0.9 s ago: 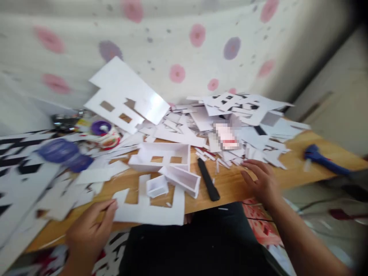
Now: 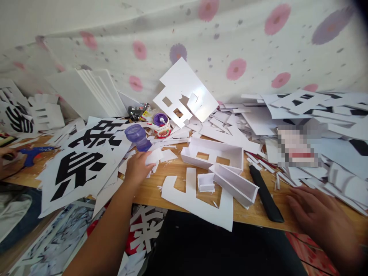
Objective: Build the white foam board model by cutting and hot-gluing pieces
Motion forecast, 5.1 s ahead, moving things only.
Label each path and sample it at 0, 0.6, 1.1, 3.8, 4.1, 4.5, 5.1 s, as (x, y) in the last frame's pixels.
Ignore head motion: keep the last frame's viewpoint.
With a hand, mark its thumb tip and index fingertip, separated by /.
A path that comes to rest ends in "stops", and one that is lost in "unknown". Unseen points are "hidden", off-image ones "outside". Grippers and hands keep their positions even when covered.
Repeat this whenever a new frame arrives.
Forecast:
small white foam board panel: hidden hidden hidden (180, 167) (228, 211) (238, 211) (241, 212)
small white foam board offcut: hidden hidden hidden (168, 180) (179, 186) (197, 195) (228, 210)
short white foam board strip: (154, 157) (159, 175) (166, 175) stops
left hand: (153, 163)/(152, 153) (160, 180)/(158, 169) (142, 169)/(136, 162) (174, 175)/(170, 161) (222, 203)/(233, 199) (233, 216)/(240, 203) (220, 208)/(225, 207)

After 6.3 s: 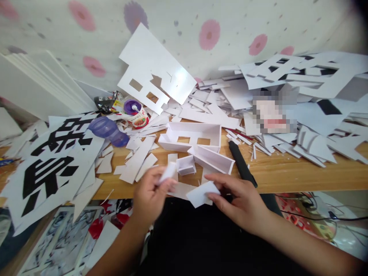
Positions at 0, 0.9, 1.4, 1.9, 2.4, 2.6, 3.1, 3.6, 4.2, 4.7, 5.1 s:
black utility knife: (241, 164) (241, 164) (241, 164) (241, 164) (241, 164) (241, 164) (239, 164) (256, 166) (197, 189) (170, 202) (171, 200)
small white foam board box: (186, 166) (187, 165) (188, 166) (187, 165) (192, 162) (191, 163) (194, 164) (193, 163) (195, 162) stops
left hand: (163, 175)/(158, 168) (178, 173)/(179, 158) (178, 172)/(179, 159) (180, 173)/(177, 155) (194, 168)/(191, 151) (194, 166)/(190, 151) (194, 168)/(190, 156) (194, 168)/(188, 156) (195, 168)/(188, 158) (190, 165)/(189, 160) (188, 164)/(189, 159)
right hand: (211, 194)/(205, 178) (195, 166)/(190, 163) (196, 168)/(190, 163) (194, 167)/(190, 164) (193, 166)/(189, 163) (192, 167)/(187, 163) (236, 155)/(234, 143) (247, 157)/(242, 145) (195, 194)/(188, 172) (184, 187)/(168, 177) (184, 183)/(172, 175)

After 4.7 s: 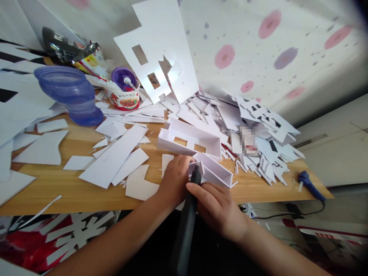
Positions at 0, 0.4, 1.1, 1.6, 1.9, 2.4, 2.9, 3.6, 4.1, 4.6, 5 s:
black utility knife: (187, 219) (184, 215) (188, 215) (189, 229) (193, 233) (220, 237) (240, 199) (227, 229) (228, 231) (243, 238) (219, 178)
right hand: (200, 198)/(186, 185) (197, 194)/(184, 183) (198, 196)/(187, 186) (201, 205)/(188, 196) (202, 212)/(189, 202) (227, 216)/(214, 204) (220, 182)/(225, 169) (217, 217)/(206, 208) (219, 221)/(207, 210) (233, 229)/(220, 216) (207, 180)/(207, 163)

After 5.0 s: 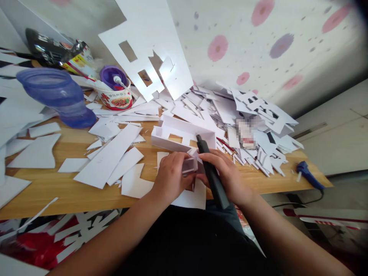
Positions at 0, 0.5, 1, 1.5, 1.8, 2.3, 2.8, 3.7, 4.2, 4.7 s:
black utility knife: (212, 172) (240, 175) (279, 180) (283, 194) (267, 193) (251, 188) (247, 189) (242, 193) (254, 192) (249, 192)
small white foam board panel: hidden (209, 168) (231, 176) (235, 174) (227, 172) (226, 174) (224, 173) (226, 171) (235, 175) (242, 183)
small white foam board box: (190, 165) (190, 165) hidden hidden hidden hidden hidden hidden hidden (199, 171)
left hand: (192, 172)/(190, 160) (205, 181)/(192, 154) (233, 179)/(234, 164) (233, 174)/(237, 163) (225, 172)/(231, 162) (223, 174)/(230, 164) (223, 173)/(225, 163) (222, 168)/(224, 158) (250, 184)/(233, 175) (257, 193)/(240, 185)
right hand: (200, 175)/(199, 158) (218, 174)/(227, 155) (264, 180)/(274, 161) (285, 203)/(285, 184) (262, 202)/(265, 172) (251, 198)/(249, 168) (251, 203)/(245, 171) (249, 209)/(239, 180) (255, 194)/(252, 190) (249, 193)/(247, 189)

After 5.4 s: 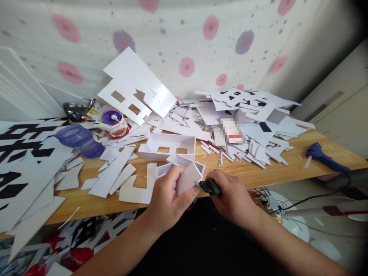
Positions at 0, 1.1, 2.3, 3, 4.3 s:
black utility knife: (210, 187) (210, 189) (205, 189) (231, 171) (208, 181)
small white foam board panel: (189, 178) (194, 186) (197, 187) (184, 191) (188, 177)
left hand: (197, 185)/(190, 182) (202, 196)/(199, 194) (190, 195)/(202, 202) (177, 190)/(195, 203) (190, 179)/(189, 195)
right hand: (213, 188)/(207, 184) (209, 188)/(204, 185) (207, 191)/(205, 189) (219, 175)/(218, 176) (202, 187)/(206, 184)

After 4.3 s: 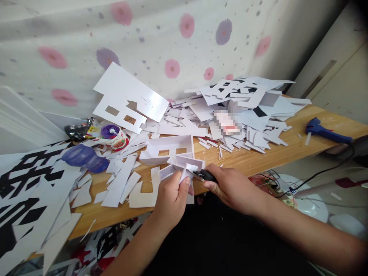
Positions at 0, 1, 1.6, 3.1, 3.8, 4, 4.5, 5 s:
black utility knife: (207, 176) (211, 181) (226, 172) (222, 176) (224, 182) (225, 176) (227, 187) (226, 186)
small white foam board panel: (186, 176) (190, 180) (202, 186) (201, 181) (206, 186) (212, 192) (208, 191) (211, 194)
left hand: (188, 177)/(190, 192) (190, 185)/(193, 196) (204, 184)/(204, 202) (204, 175)/(206, 185) (208, 183)/(210, 194) (212, 190)/(214, 200) (207, 187)/(210, 198) (211, 195)/(213, 202)
right hand: (201, 183)/(206, 179) (207, 187)/(212, 183) (216, 175)/(213, 178) (221, 178)/(215, 177) (217, 179)/(215, 180) (218, 178)/(217, 179) (215, 184)/(221, 188) (214, 182)/(220, 187)

